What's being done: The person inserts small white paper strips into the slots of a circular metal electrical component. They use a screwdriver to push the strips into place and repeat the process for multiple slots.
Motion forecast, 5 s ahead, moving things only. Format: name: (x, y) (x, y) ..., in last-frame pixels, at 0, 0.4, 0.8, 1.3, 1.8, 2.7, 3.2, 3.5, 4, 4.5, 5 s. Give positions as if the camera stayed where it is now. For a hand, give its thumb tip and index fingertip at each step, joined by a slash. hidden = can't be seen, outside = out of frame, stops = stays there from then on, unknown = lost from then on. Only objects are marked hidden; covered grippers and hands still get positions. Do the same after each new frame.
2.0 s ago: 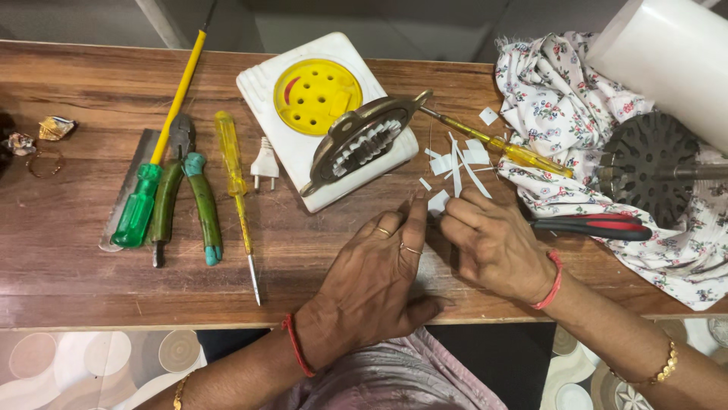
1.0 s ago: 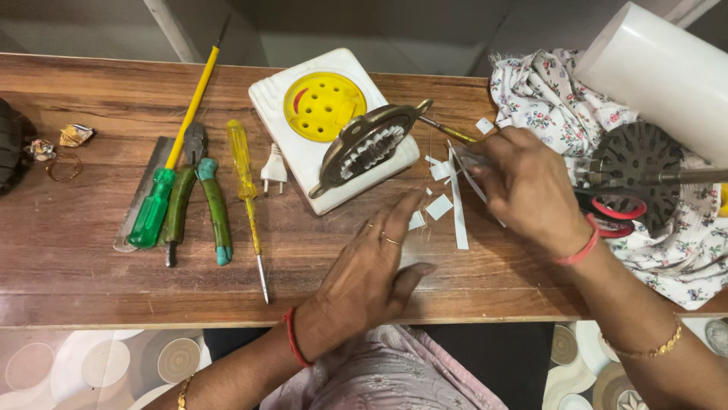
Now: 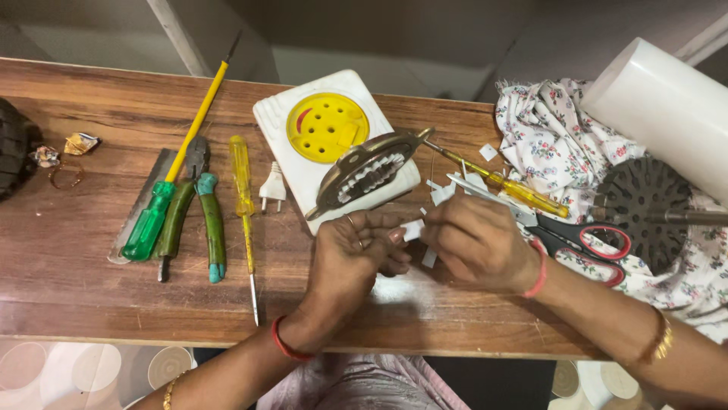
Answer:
small white paper piece: (412, 230) (413, 225) (415, 232) (417, 234) (417, 238) (417, 248) (420, 240) (421, 249) (419, 246) (418, 244) (418, 252)
left hand: (396, 234)/(403, 226) (407, 238)/(409, 216) (408, 241)/(408, 233) (408, 241)/(411, 235) (406, 245)/(412, 240) (400, 257)/(408, 243) (411, 247)/(409, 234) (407, 250)/(411, 244) (398, 244)/(405, 241) (422, 257)/(417, 244) (413, 254)/(411, 254)
right hand: (436, 241)/(432, 230) (428, 246)/(433, 235) (433, 236)/(431, 230) (430, 238)/(430, 235) (431, 244)/(427, 240) (430, 254)/(426, 238) (433, 244)/(430, 239) (433, 248)/(436, 249) (427, 258)/(432, 244) (430, 249)/(433, 252) (422, 261)/(424, 261)

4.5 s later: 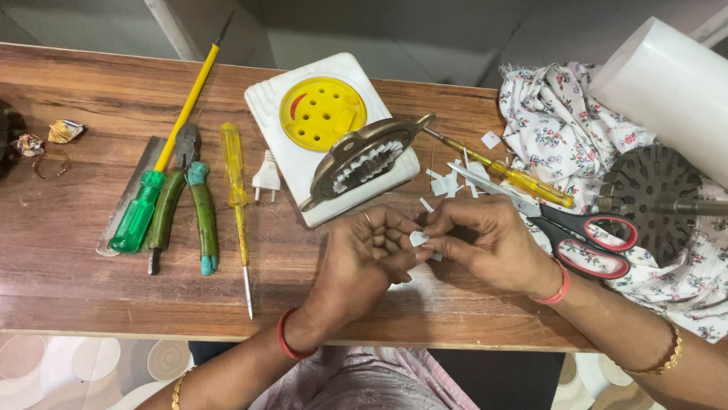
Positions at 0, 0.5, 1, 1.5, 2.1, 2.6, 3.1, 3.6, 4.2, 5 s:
small white paper piece: (419, 238) (419, 246) (374, 206) (350, 203) (364, 192) stops
left hand: (423, 251)/(418, 238) (413, 249)/(412, 248) (354, 217)/(308, 173) (390, 112)/(377, 68) (328, 111)/(344, 88) (332, 126)/(350, 101) (343, 131)/(360, 111) stops
right hand: (432, 243)/(434, 246) (423, 255)/(425, 255) (381, 216)/(386, 216) (361, 205)/(359, 200) (374, 206)/(373, 196) (370, 201)/(373, 194) (370, 193)/(375, 200) (368, 193)/(373, 203) (369, 191)/(372, 195) (366, 202)/(375, 195)

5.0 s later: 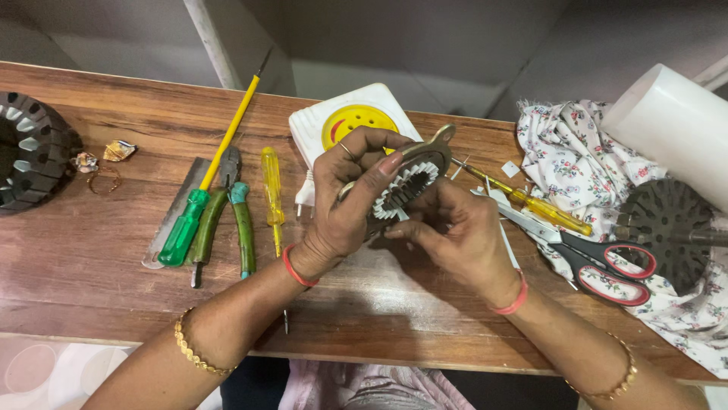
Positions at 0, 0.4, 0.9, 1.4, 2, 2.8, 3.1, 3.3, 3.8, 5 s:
round metal stator with paper-lined slots: (405, 186) (406, 185) (406, 185) (405, 184) (408, 182) (406, 181) (405, 182) (403, 181) (415, 182) (393, 149)
yellow tester screwdriver: (523, 198) (523, 198) (523, 198) (523, 198) (523, 198) (523, 198) (523, 198) (523, 198) (484, 175) (499, 236)
left hand: (392, 159)/(405, 145) (393, 159)/(406, 146) (392, 161)/(407, 150) (391, 161)/(407, 146) (391, 162)/(409, 152) (392, 160)/(407, 151) (388, 158)/(403, 152) (382, 155)/(401, 145) (377, 134)/(417, 131) (368, 125)/(387, 106)
right hand: (403, 223)/(411, 217) (405, 222)/(409, 224) (404, 215)/(417, 209) (405, 220)/(418, 211) (418, 233)/(413, 218) (405, 217)/(411, 218) (404, 229)/(410, 213) (406, 215)/(414, 212) (520, 195)/(512, 179) (487, 248)/(462, 214)

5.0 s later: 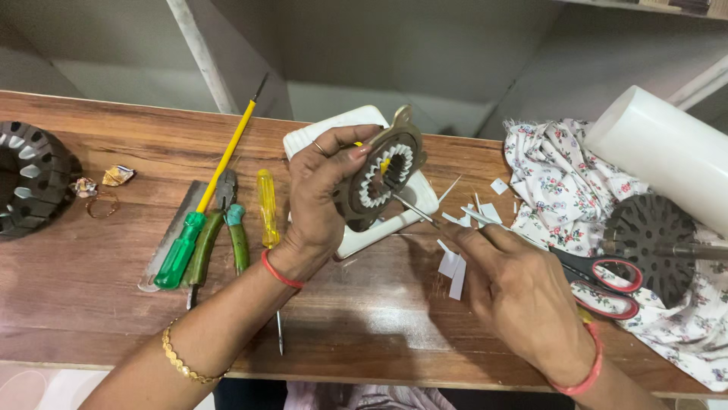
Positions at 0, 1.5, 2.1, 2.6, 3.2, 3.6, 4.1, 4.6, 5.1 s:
round metal stator with paper-lined slots: (383, 174) (390, 179) (392, 180) (393, 181) (389, 177) (390, 176) (369, 181) (372, 188) (374, 195)
yellow tester screwdriver: (489, 255) (458, 248) (468, 252) (478, 256) (487, 272) (481, 265) (457, 259) (450, 254) (458, 252)
left hand: (358, 153)/(376, 134) (370, 165)/(390, 134) (376, 166)/(394, 145) (370, 173)/(388, 144) (366, 180)/(388, 136) (361, 173)/(384, 137) (360, 154)/(372, 120) (393, 148)/(397, 154) (385, 179)/(406, 130)
right hand: (477, 267)/(452, 235) (417, 260)/(406, 203) (432, 241)/(405, 202) (429, 238)/(423, 225) (466, 271)/(453, 239) (457, 262)/(438, 230) (431, 266)/(416, 229) (423, 237)/(408, 214) (417, 235)/(412, 231)

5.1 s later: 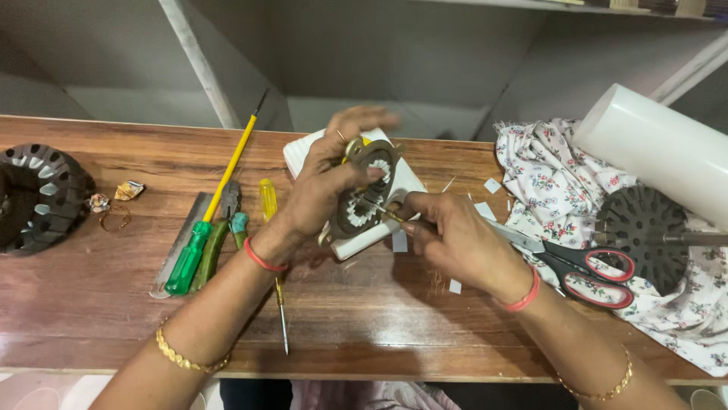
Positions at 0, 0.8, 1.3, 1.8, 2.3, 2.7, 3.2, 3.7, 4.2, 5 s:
round metal stator with paper-lined slots: (365, 190) (382, 197) (401, 203) (397, 169) (397, 177) stops
yellow tester screwdriver: (446, 240) (476, 227) (539, 196) (544, 174) (533, 213) (514, 251) (507, 257) (499, 253) (504, 254) (498, 249)
left hand: (375, 175)/(393, 129) (439, 139)/(400, 168) (486, 215)/(423, 185) (451, 128)/(398, 143) (390, 121)/(396, 153) (389, 133)/(384, 168) (399, 143)/(387, 164) (395, 138)/(397, 158) stops
right hand: (410, 229)/(406, 225) (438, 213)/(428, 220) (514, 170)/(505, 176) (525, 144)/(519, 149) (507, 212)/(485, 199) (477, 247)/(461, 228) (471, 255)/(453, 234) (466, 256)/(438, 224) (471, 247)/(447, 224) (466, 245)/(442, 215)

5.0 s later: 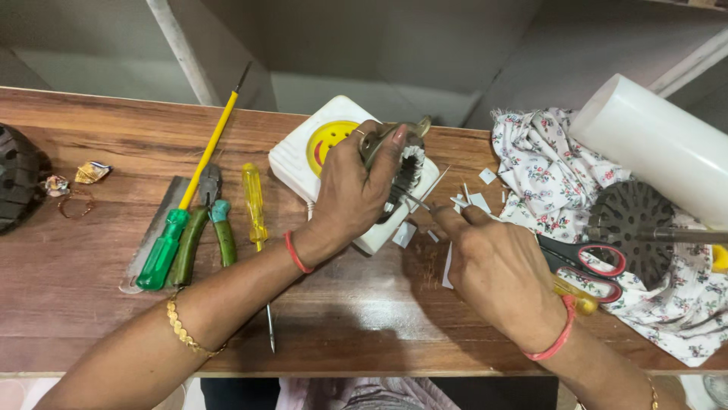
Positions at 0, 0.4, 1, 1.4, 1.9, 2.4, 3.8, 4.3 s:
yellow tester screwdriver: (498, 251) (519, 255) (507, 269) (510, 269) (506, 269) (511, 267) (490, 254) (514, 191)
right hand: (466, 245)/(441, 214) (484, 246)/(458, 221) (477, 262)/(461, 244) (473, 263)/(462, 247) (473, 261)/(452, 236) (476, 254)/(459, 231) (464, 246)/(454, 234) (502, 187)/(497, 169)

